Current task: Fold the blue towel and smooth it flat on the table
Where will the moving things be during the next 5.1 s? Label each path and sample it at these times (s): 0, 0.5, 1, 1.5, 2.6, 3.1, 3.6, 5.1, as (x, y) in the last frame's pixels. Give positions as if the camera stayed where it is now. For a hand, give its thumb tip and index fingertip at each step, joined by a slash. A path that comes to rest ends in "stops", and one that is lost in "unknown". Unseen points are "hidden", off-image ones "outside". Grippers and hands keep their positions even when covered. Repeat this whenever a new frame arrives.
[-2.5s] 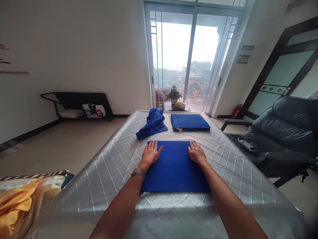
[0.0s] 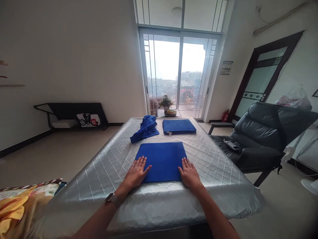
left hand: (150, 167)/(147, 158) (147, 168)/(149, 161) (184, 169)/(180, 160) (142, 175)/(143, 164) (142, 174)/(139, 167) (163, 170)/(160, 161) (170, 159)/(167, 152) (153, 158)/(150, 152)
right hand: (179, 165)/(182, 158) (180, 167)/(182, 159) (181, 167)/(182, 159) (180, 166)/(182, 158) (179, 159)/(181, 153) (179, 159)/(181, 153) (179, 159)/(181, 153) (177, 152)/(179, 147)

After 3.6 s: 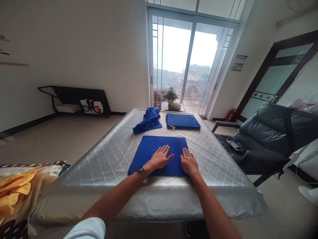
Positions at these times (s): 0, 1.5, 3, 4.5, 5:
left hand: (172, 155)/(169, 148) (155, 152)/(152, 145) (155, 142)/(150, 138) stops
right hand: (181, 156)/(184, 150) (180, 149)/(182, 143) (177, 142)/(181, 138) stops

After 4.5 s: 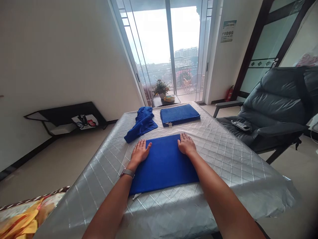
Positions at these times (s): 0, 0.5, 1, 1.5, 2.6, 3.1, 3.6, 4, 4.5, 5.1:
left hand: (151, 144)/(145, 140) (151, 144)/(145, 140) (151, 144)/(145, 140) (155, 143)/(149, 138) (147, 166)/(140, 157) (146, 165)/(139, 156) (191, 170)/(187, 156) (148, 176)/(142, 165) (143, 180)/(139, 167) (143, 181)/(142, 171)
right hand: (179, 140)/(181, 134) (179, 140)/(182, 133) (181, 151)/(183, 143) (181, 150)/(183, 143) (183, 152)/(184, 143) (185, 164)/(187, 153) (186, 165)/(187, 153) (185, 164)/(187, 153) (186, 164)/(187, 153) (182, 156)/(184, 147)

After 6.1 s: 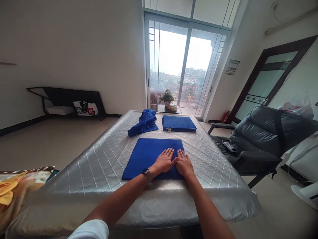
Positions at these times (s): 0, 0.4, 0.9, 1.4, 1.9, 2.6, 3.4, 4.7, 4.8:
left hand: (176, 159)/(174, 151) (146, 154)/(141, 148) (140, 155)/(137, 148) (140, 155)/(137, 148) (151, 153)/(150, 147) (173, 143)/(168, 139) (147, 142)/(141, 138) (148, 141)/(143, 135) (155, 143)/(152, 137)
right hand: (176, 158)/(177, 151) (175, 158)/(178, 151) (175, 157)/(177, 151) (174, 145)/(177, 141) stops

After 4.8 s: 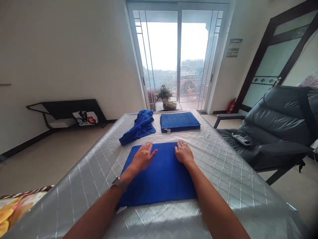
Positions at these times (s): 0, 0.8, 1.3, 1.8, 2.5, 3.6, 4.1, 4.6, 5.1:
left hand: (153, 148)/(149, 140) (151, 147)/(148, 142) (144, 147)/(141, 142) (145, 147)/(141, 142) (163, 152)/(160, 144) (146, 150)/(140, 145) (142, 151)/(136, 146) (169, 159)/(170, 151) (170, 146)/(166, 141)
right hand: (176, 145)/(179, 139) (177, 145)/(179, 139) (177, 145)/(179, 140) (177, 152)/(181, 144) (177, 155)/(180, 147) (178, 155)/(181, 147) (175, 146)/(179, 140) stops

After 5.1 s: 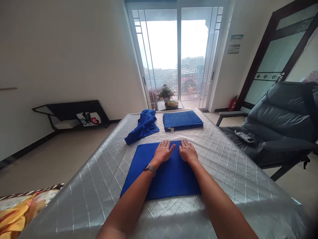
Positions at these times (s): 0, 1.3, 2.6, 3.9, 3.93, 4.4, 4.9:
left hand: (173, 147)/(169, 142) (151, 148)/(145, 143) (159, 163)/(154, 154) (164, 166)/(158, 157) (169, 167)/(164, 157) (172, 170)/(168, 159) (145, 177)/(145, 165)
right hand: (180, 146)/(182, 140) (180, 153)/(183, 146) (181, 156)/(183, 148) (184, 171)/(186, 160) stops

